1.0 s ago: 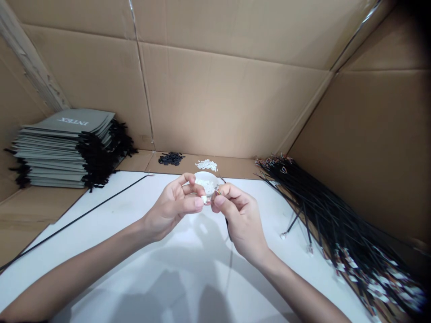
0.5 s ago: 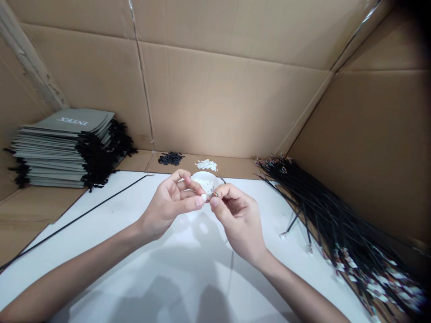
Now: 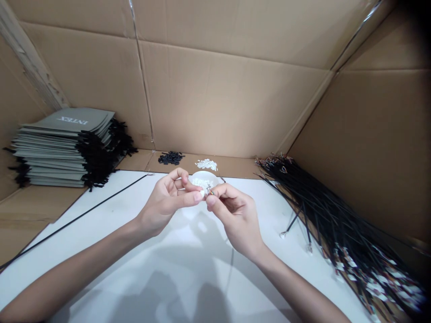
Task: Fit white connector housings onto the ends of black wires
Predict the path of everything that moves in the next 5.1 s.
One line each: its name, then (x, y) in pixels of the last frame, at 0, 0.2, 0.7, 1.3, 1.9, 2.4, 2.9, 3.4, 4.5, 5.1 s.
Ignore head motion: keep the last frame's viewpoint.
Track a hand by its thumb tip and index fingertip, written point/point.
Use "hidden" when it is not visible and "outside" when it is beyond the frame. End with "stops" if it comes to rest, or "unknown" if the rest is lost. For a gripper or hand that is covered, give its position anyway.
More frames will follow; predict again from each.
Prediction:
small white connector housing: (203, 194) (203, 194) (203, 196) (204, 205) (202, 203) (202, 199) hidden hidden (205, 202) (205, 205)
black wire with colored leads: (226, 224) (226, 225) (225, 224) (226, 224) (225, 222) (226, 224) (223, 227) (221, 225) (225, 234) (225, 236)
left hand: (204, 196)/(185, 186) (203, 195)/(185, 186) (205, 196)/(185, 190) (206, 208)/(198, 184) (204, 204)/(204, 191) (203, 197)/(203, 190) (196, 192)/(198, 200) (196, 203)/(199, 206) (206, 199)/(203, 213) (207, 202)/(201, 216)
right hand: (206, 196)/(211, 207) (209, 194)/(211, 204) (208, 196)/(210, 205) (210, 190)/(211, 202) (211, 188)/(204, 198) (209, 189)/(204, 198) (204, 195)/(203, 203) (206, 191)/(206, 203) (217, 200)/(218, 207) (216, 205)/(215, 211)

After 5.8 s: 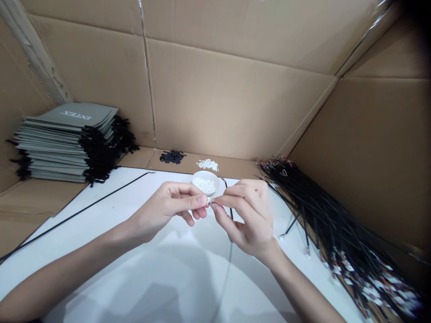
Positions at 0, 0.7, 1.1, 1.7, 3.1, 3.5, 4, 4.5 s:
black wire with colored leads: (232, 216) (231, 191) (228, 224) (229, 225) (229, 224) (229, 224) (231, 226) (228, 230)
left hand: (211, 199)/(206, 212) (213, 205)/(206, 217) (203, 200)/(204, 209) (201, 197)/(216, 194) (205, 198)/(211, 201) (206, 200)/(209, 190) (207, 199)/(210, 203) (197, 195)/(204, 199)
right hand: (216, 201)/(214, 206) (224, 204)/(213, 210) (212, 194)/(210, 202) (208, 195)/(207, 202) (206, 201)/(212, 201) (209, 198)/(209, 203) (214, 194)/(214, 202) (207, 196)/(206, 201)

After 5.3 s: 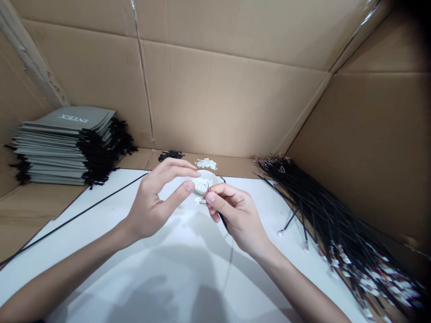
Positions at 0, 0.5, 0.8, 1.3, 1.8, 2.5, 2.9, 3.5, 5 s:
small white connector housing: (197, 200) (199, 206) (199, 204) (200, 206) (200, 207) (200, 208) (202, 211) (198, 207) (201, 196)
left hand: (191, 184)/(200, 180) (202, 196)/(203, 203) (202, 195)/(203, 201) (201, 203)/(205, 204) (204, 195)/(199, 212) (211, 196)/(206, 212) (212, 203)/(209, 218) (202, 199)/(203, 204) (212, 203)/(200, 179)
right hand: (206, 195)/(206, 202) (202, 200)/(206, 202) (206, 196)/(210, 207) (208, 193)/(211, 205) (210, 198)/(209, 205) (212, 198)/(210, 203) (215, 202)/(214, 203) (207, 203)/(207, 205) (214, 193)/(216, 200)

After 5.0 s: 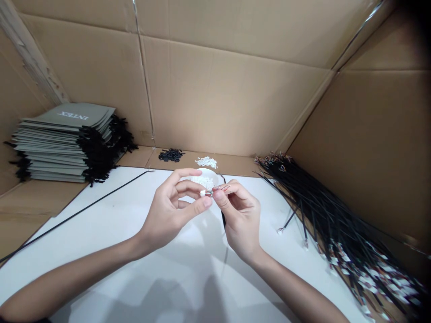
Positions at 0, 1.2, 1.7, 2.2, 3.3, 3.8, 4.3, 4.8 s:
black wire with colored leads: (224, 220) (217, 222) (217, 221) (218, 221) (233, 206) (233, 209) stops
left hand: (213, 200)/(201, 177) (212, 203)/(202, 191) (208, 198)/(210, 192) (209, 202)/(211, 195) (205, 190)/(209, 189) (210, 197)/(197, 189) (210, 197)/(194, 189) (206, 198)/(191, 186)
right hand: (215, 190)/(218, 197) (213, 194)/(215, 202) (212, 194)/(214, 205) (211, 194)/(213, 202) (213, 196)/(212, 200) (216, 201)/(222, 211) (217, 199)/(221, 210) (213, 199)/(211, 207)

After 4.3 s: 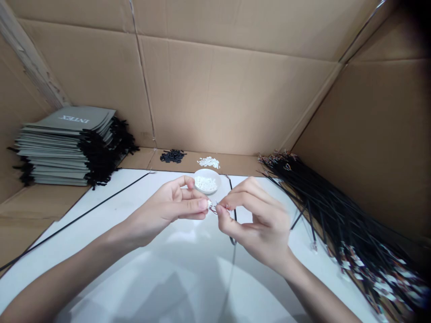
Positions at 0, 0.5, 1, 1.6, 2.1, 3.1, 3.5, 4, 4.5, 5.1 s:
small white connector housing: (209, 204) (206, 199) (205, 199) (207, 204) (204, 203) (201, 206) (208, 208) (214, 217) (212, 217) (201, 205)
black wire with colored leads: (236, 215) (237, 216) (224, 232) (223, 230) (222, 230) (222, 232) (228, 236) (245, 229) (235, 187) (227, 235)
left hand: (212, 201)/(195, 193) (208, 203)/(192, 189) (207, 201)/(193, 187) (209, 209)/(201, 193) (205, 197)/(196, 191) (204, 194)/(208, 198) (212, 210)/(208, 208) (216, 218)/(214, 216) (214, 211)/(212, 222) (200, 195)/(199, 206)
right hand: (220, 204)/(224, 216) (215, 203)/(213, 213) (213, 202)/(214, 212) (214, 202)/(214, 211) (210, 203)/(213, 212) (208, 202)/(212, 212) (215, 206)/(222, 217) (225, 218)/(227, 230) (224, 216)/(223, 230) (206, 205)/(209, 210)

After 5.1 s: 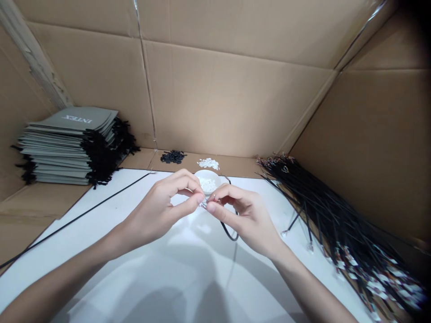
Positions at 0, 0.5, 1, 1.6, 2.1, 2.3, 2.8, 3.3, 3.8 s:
small white connector housing: (203, 203) (210, 201) (212, 205) (211, 204) (209, 211) (207, 201) (205, 201) (205, 198) (203, 202)
black wire with colored leads: (227, 231) (232, 230) (234, 238) (232, 188) (237, 224) (227, 230) (228, 226) (231, 207) (235, 215)
left hand: (202, 194)/(201, 204) (212, 201)/(208, 203) (214, 204)/(209, 205) (213, 206)/(209, 207) (211, 213)/(206, 215) (203, 203)/(206, 202) (197, 216)/(207, 225) (189, 201)/(204, 203) (197, 203)/(206, 203)
right hand: (208, 203)/(210, 208) (217, 202)/(223, 210) (225, 207)/(229, 218) (222, 211)/(220, 221) (217, 211)/(216, 221) (211, 202)/(212, 199) (213, 194)/(209, 207) (214, 206)/(211, 213) (212, 213)/(209, 217)

